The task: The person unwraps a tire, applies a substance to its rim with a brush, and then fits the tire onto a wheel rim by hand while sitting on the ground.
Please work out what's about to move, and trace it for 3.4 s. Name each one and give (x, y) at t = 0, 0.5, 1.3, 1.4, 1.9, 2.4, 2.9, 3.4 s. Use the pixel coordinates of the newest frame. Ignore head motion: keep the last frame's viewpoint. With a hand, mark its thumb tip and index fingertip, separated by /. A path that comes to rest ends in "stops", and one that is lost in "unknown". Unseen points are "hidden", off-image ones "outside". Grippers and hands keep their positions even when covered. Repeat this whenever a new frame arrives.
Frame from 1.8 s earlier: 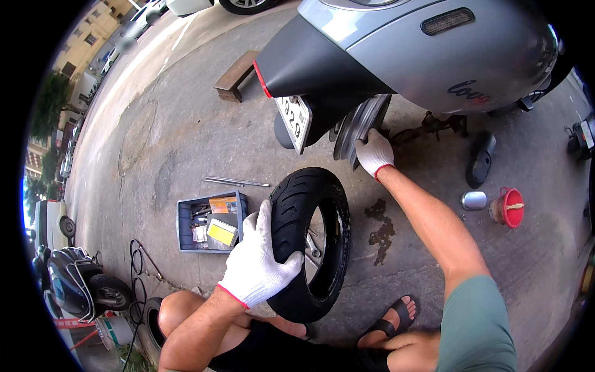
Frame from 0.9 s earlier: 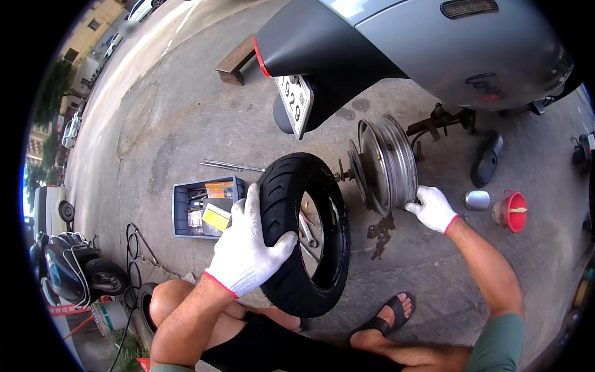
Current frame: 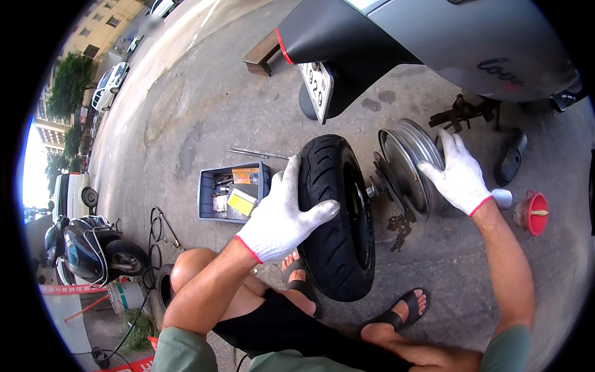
black tire with teal and orange stripes: (336, 218) (338, 215) (316, 227) (309, 228) (340, 276) (369, 252) (346, 222) (366, 253)
left hand: (332, 207)/(287, 157) (327, 200)/(284, 153) (282, 250)/(258, 187) (276, 255)/(252, 189) (283, 306)/(334, 274) (332, 254)/(383, 247) (288, 239)/(282, 183) (294, 217)/(302, 211)
right hand: (426, 163)/(443, 133) (446, 183)/(452, 163) (443, 148)/(446, 130) (443, 146)/(444, 129) (437, 162)/(435, 147) (426, 226)/(420, 223) (391, 261)/(378, 245) (381, 223)/(370, 215)

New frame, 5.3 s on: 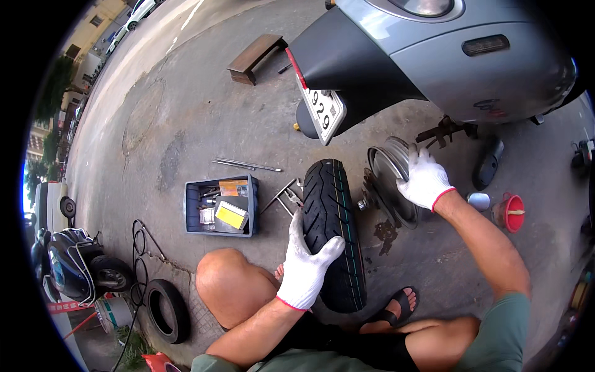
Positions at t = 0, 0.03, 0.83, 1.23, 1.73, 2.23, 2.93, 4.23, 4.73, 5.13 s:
black tire with teal and orange stripes: (333, 232) (331, 231) (353, 224) (359, 232) (371, 242) (366, 246) (369, 248) (429, 233) (427, 230) (422, 228)
silver wheel rim with hub motor: (393, 180) (393, 181) (399, 192) (410, 207) (418, 207) (423, 225) (418, 217) (487, 221) (460, 215) (458, 213)
left hand: (338, 240)/(300, 211) (341, 239)/(302, 210) (360, 229)/(322, 202) (349, 232)/(309, 216) (370, 231)/(323, 214) (364, 241)/(299, 232) (370, 245)/(304, 235) (428, 224)/(380, 195) (422, 222)/(379, 193) (416, 217)/(373, 191)
right hand: (400, 181)/(414, 145) (403, 182)/(416, 145) (411, 214)/(428, 171) (430, 232)/(429, 183) (434, 226)/(434, 180) (437, 249)/(441, 202) (428, 224)/(436, 211) (498, 214)/(505, 213) (467, 205)/(472, 203) (464, 199)/(469, 196)

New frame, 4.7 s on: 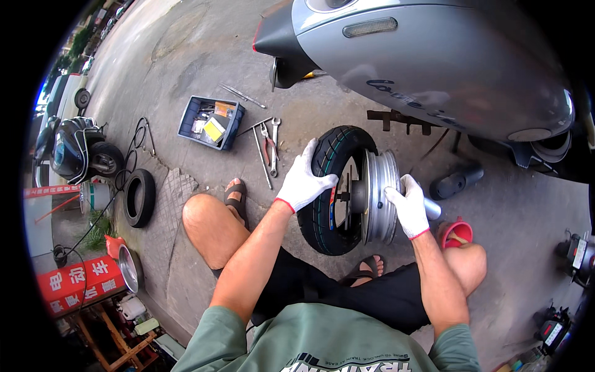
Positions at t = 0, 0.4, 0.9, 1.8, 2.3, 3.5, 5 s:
black tire with teal and orange stripes: (337, 190) (334, 186) (333, 186) (335, 183) (336, 186) (336, 188) (326, 182)
silver wheel rim with hub motor: (379, 196) (376, 192) (377, 193) (359, 193) (363, 192) (362, 187) (352, 185)
left hand: (332, 178)/(310, 142) (329, 173)/(307, 139) (330, 175)/(308, 141) (334, 182)/(311, 145) (337, 159)/(308, 145) (320, 155)/(312, 155) (303, 138)/(310, 144)
right hand: (387, 189)/(395, 191) (384, 181)/(393, 182) (380, 177)/(396, 158) (357, 170)/(375, 156) (365, 167)/(379, 152) (349, 181)/(363, 163) (322, 171)/(346, 158)

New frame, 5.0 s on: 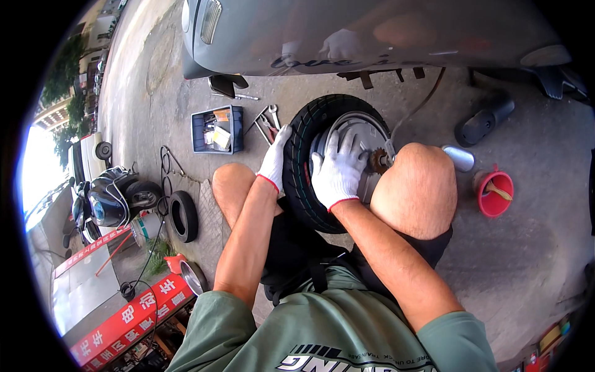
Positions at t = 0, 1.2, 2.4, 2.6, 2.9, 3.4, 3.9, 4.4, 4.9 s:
black tire with teal and orange stripes: (325, 163) (330, 166) (329, 166) (328, 166) (330, 168) (332, 165) (355, 174) (375, 176) (386, 182)
silver wheel rim with hub motor: (353, 160) (355, 161) (350, 165) (348, 164) (349, 168) (354, 163) (379, 172) (397, 173) (411, 178)
left hand: (286, 128)/(298, 130) (290, 132)/(299, 133) (284, 135)/(292, 134) (281, 135)/(287, 136) (284, 134)/(280, 132) (287, 130)/(294, 130) (341, 160)/(320, 146) (379, 165)/(345, 150) (392, 173)/(354, 154)
right hand: (316, 155)/(338, 132) (311, 155)/(337, 131) (326, 160)/(331, 133) (323, 158)/(328, 132) (318, 158)/(329, 133) (326, 152)/(336, 126) (365, 138)/(382, 125) (392, 133)/(393, 122) (378, 129)/(399, 121)

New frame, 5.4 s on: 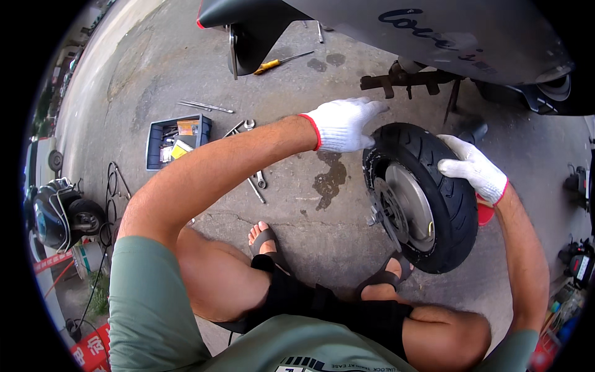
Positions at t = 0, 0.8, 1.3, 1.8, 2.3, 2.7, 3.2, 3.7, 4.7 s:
black tire with teal and orange stripes: (423, 197) (429, 192) (425, 226) (413, 235) (413, 232) (413, 236) (415, 235) (425, 209) (429, 200)
silver wheel rim with hub motor: (405, 205) (417, 214) (428, 197) (418, 208) (420, 204) (420, 206) (423, 206) (419, 210) (424, 219)
left hand: (370, 144)/(381, 106) (395, 192)/(414, 148) (349, 223)/(386, 182) (339, 232)/(370, 192) (344, 230)/(382, 184) (346, 237)/(391, 185) (358, 237)/(399, 188) (392, 223)/(411, 166) (378, 164)/(380, 163)
right hand: (439, 168)/(431, 142) (457, 158)/(448, 156) (471, 210)/(442, 200) (472, 239)/(453, 232) (474, 231)/(454, 229) (473, 234)/(454, 232) (475, 232)/(457, 230) (477, 220)/(467, 216) (478, 213)/(471, 203)

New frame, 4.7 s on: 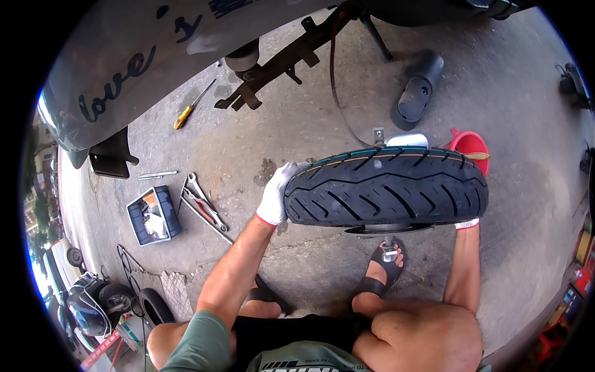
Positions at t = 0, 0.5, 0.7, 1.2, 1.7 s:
black tire with teal and orange stripes: (386, 188) (277, 180) (272, 195) (277, 160) (311, 162)
silver wheel rim with hub motor: (387, 214) (285, 219) (269, 192) (284, 192) (321, 190)
left hand: (300, 176)/(310, 169) (159, 176)/(178, 170) (176, 171)/(190, 171) (243, 126)/(239, 120) (247, 206)/(242, 146)
right hand: (465, 174)/(453, 165) (354, 157)/(345, 144) (362, 152)/(345, 145) (350, 101)/(339, 83) (423, 95)/(395, 85)

